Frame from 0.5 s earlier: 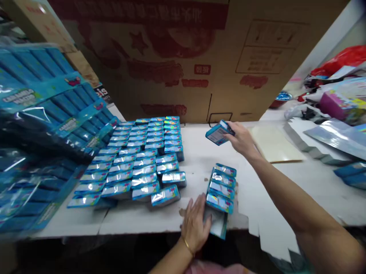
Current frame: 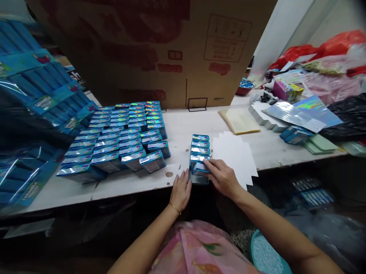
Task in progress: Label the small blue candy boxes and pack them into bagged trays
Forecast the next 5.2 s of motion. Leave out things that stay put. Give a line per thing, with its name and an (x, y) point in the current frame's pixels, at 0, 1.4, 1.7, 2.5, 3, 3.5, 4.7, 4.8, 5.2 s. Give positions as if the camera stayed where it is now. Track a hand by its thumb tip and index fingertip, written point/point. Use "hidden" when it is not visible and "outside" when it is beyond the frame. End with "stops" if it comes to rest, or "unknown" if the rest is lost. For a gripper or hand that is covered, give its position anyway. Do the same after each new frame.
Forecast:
small blue candy box: (201, 168) (177, 182) (196, 179) (199, 173) stops
clear plastic bag: (240, 120) (240, 120) (240, 120) (240, 120) (240, 120) (241, 121) (241, 119) (243, 116) (202, 142)
left hand: (190, 181)/(190, 169) (189, 187)/(191, 180) (189, 186)/(190, 175) (193, 181)/(188, 163) (194, 183)/(191, 167) (194, 183)/(192, 170) (194, 182)/(192, 170) (194, 183)/(192, 169) (206, 153)/(198, 132)
right hand: (207, 173)/(202, 161) (185, 185)/(179, 170) (203, 188)/(200, 175) (235, 139)/(235, 135) (242, 132)/(239, 132) (246, 131)/(246, 132) (244, 122)/(245, 123) (248, 114)/(249, 117) (209, 140)/(210, 144)

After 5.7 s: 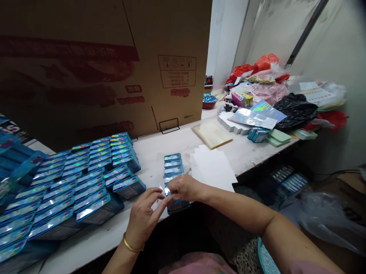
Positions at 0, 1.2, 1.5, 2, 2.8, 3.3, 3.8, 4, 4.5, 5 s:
small blue candy box: (178, 205) (178, 205) (178, 205) (178, 205) (172, 229) (171, 226) (170, 221) stops
blue tray filled with candy boxes: (175, 177) (175, 177) (175, 177) (175, 177) (169, 203) (170, 199) (167, 197) (166, 195) stops
clear plastic bag: (167, 190) (170, 151) (165, 121) (169, 151) (169, 161) (169, 159) (168, 153) (167, 153) (166, 154) (164, 160)
left hand: (167, 199)/(167, 198) (154, 152)/(152, 149) (147, 132)/(141, 128) (162, 163)/(161, 159) (159, 184)/(159, 176) (158, 171)/(158, 173) (156, 170)/(157, 174) (156, 171)/(158, 174) (154, 171)/(157, 172) (152, 185)/(153, 185)
right hand: (167, 200)/(176, 194) (196, 149)/(194, 146) (190, 128)/(193, 120) (181, 157)/(179, 158) (185, 178)/(182, 177) (181, 167)/(179, 169) (179, 169)/(175, 168) (179, 165)/(175, 166) (178, 172)/(172, 169) (178, 182)/(173, 178)

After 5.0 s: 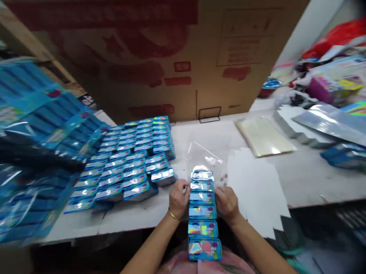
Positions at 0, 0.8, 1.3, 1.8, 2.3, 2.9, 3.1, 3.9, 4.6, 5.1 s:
small blue candy box: (205, 250) (206, 258) (207, 258) (207, 260) (193, 247) (157, 229) (158, 227) (137, 266) outside outside
blue tray filled with candy boxes: (203, 212) (202, 217) (204, 218) (204, 219) (200, 214) (181, 205) (184, 202) (178, 220) outside outside
clear plastic bag: (205, 163) (203, 170) (202, 183) (203, 207) (200, 209) (182, 200) (187, 197) (179, 214) outside outside
left hand: (188, 187)/(189, 187) (192, 194)/(190, 195) (187, 218)/(186, 221) (185, 250)/(180, 258) (169, 240)/(167, 250) (143, 228)/(146, 224) (153, 239)/(156, 226) (134, 255)/(139, 256) unknown
right hand: (217, 196)/(213, 190) (219, 193)/(218, 198) (226, 211)/(226, 217) (230, 255)/(233, 267) (208, 269)/outside (204, 231)/(198, 226) (218, 179)/(215, 177) (200, 193)/(205, 191) outside (12, 192)/(6, 187)

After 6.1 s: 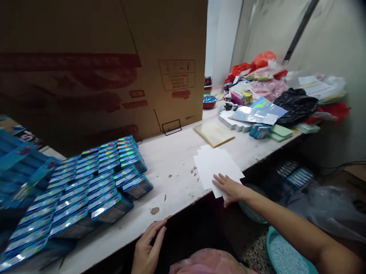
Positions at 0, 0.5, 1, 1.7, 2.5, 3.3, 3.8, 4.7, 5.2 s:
white and blue foldable cardboard tray: (217, 167) (194, 179) (182, 187) (183, 182) (179, 180) (175, 175) (176, 175) (179, 187) (182, 223)
left hand: (165, 231)/(169, 222) (180, 215)/(181, 198) (174, 209)/(178, 209) (184, 202)/(181, 209) (187, 197)/(187, 201) (184, 196)/(187, 195) (189, 200)/(188, 201) (164, 178)/(158, 174) (157, 202)/(160, 190)
right hand: (225, 208)/(212, 182) (204, 204)/(198, 203) (199, 214)/(186, 212) (199, 191)/(199, 194) (201, 210)/(190, 200) (196, 195)/(191, 180) (197, 197)/(189, 181) (185, 167)/(185, 157) (188, 192)/(177, 184)

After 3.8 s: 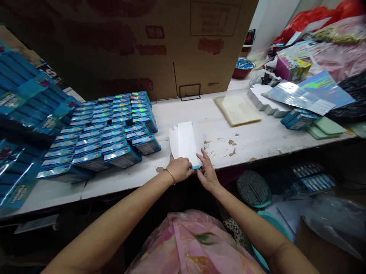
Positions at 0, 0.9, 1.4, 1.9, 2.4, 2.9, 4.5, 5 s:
white and blue foldable cardboard tray: (185, 144) (186, 156) (182, 188) (181, 189) (184, 192) (183, 192) (182, 195) (182, 197)
left hand: (192, 171)/(191, 171) (172, 144)/(167, 138) (162, 164)/(166, 153) (170, 162)/(174, 161) (175, 161)/(175, 161) (173, 156)/(174, 160) (171, 165)/(173, 163) (176, 169)/(175, 163)
right hand: (201, 171)/(197, 154) (195, 138)/(198, 129) (193, 163)/(183, 153) (192, 156)/(191, 148) (189, 159)/(182, 155) (187, 159)/(180, 149) (180, 158)/(182, 164) (175, 164)/(172, 162)

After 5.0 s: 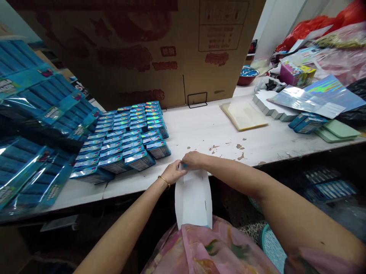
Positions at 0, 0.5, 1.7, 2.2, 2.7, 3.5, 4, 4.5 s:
white and blue foldable cardboard tray: (193, 198) (187, 162) (203, 175) (192, 163) (191, 165) (183, 163) stops
left hand: (188, 171)/(186, 165) (185, 187)/(184, 175) (183, 175)/(190, 170) (188, 173)/(187, 170) (183, 168)/(181, 164) (169, 168)/(166, 161) (153, 180)/(154, 172) (154, 176)/(155, 170)
right hand: (186, 166)/(183, 164) (210, 156)/(208, 155) (202, 152)/(198, 155) (204, 170)/(202, 167) (199, 165)/(201, 160) (156, 158)/(146, 136) (153, 156)/(140, 137) (160, 148)/(151, 125)

